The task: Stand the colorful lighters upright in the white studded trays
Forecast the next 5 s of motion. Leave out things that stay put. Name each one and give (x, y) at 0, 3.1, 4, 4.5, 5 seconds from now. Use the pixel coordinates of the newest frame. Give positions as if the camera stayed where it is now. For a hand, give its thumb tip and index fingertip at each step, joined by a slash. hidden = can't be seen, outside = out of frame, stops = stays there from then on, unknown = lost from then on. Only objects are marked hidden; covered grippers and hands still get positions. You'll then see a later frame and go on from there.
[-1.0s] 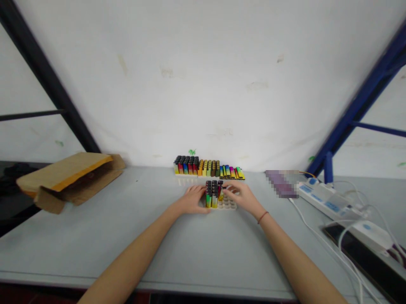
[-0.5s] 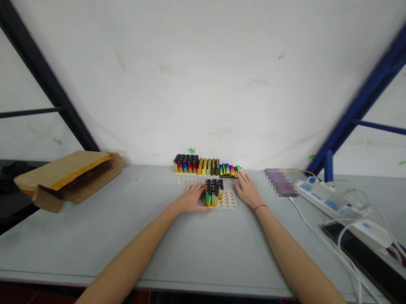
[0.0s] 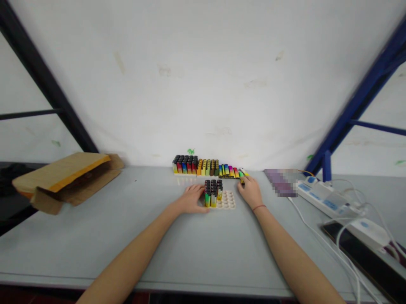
green and yellow lighter: (242, 177) (238, 178) (221, 196) stops
silver and yellow lighter: (246, 173) (246, 173) (246, 173) (246, 173) (246, 183)
right hand: (241, 182)/(239, 181) (237, 176)/(235, 178) (222, 191)/(220, 190) (243, 180)/(245, 173) (245, 183)/(252, 185)

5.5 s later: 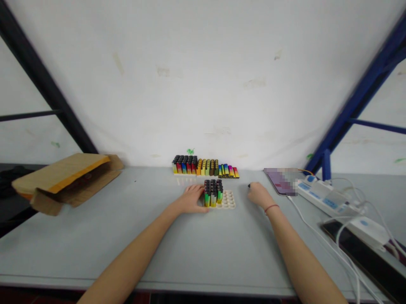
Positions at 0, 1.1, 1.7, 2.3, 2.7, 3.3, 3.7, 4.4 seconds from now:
silver and yellow lighter: (249, 186) hidden hidden (246, 184) (244, 184) (225, 198) (221, 199) (220, 201)

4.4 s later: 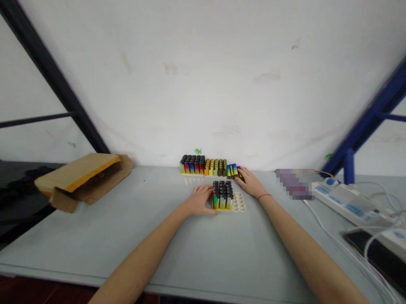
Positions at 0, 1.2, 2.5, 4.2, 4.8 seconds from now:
red and yellow lighter: (242, 171) (257, 176) (266, 177) hidden hidden
purple and yellow lighter: (239, 171) (244, 182) (253, 189) stops
right hand: (236, 178)/(235, 170) (238, 184)/(237, 173) (264, 175)/(262, 180) unknown

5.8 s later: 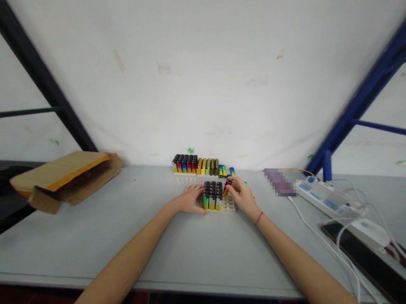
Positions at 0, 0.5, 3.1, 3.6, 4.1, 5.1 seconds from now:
right hand: (227, 186)/(226, 180) (246, 183)/(244, 181) unknown

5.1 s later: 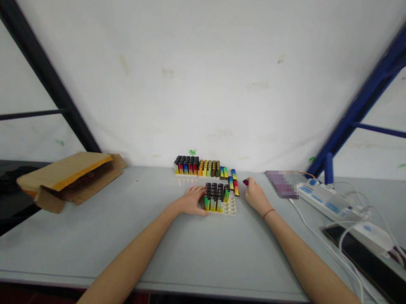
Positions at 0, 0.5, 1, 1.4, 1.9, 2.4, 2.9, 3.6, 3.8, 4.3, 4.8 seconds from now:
purple and yellow lighter: (246, 182) (244, 186) (246, 188) (248, 190) (247, 190) (246, 188) (230, 195) (227, 197) stops
red and yellow lighter: (236, 188) (236, 188) (236, 188) (236, 188) (236, 188) (236, 188) (236, 188) (236, 188) (240, 187) (244, 190) (243, 183)
right hand: (249, 188)/(244, 183) (244, 178)/(243, 188) unknown

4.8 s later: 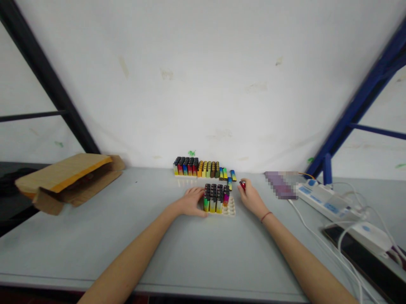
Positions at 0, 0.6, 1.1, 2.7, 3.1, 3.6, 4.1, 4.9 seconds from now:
red and yellow lighter: (242, 184) (243, 191) (245, 191) (242, 190) (233, 198) (228, 202) stops
right hand: (239, 186)/(238, 183) (244, 182)/(243, 195) (246, 185)/(244, 194) (241, 183)/(241, 188) (232, 193)/(232, 191) (229, 199)/(230, 196) (238, 189)/(231, 184) (240, 191)/(233, 185)

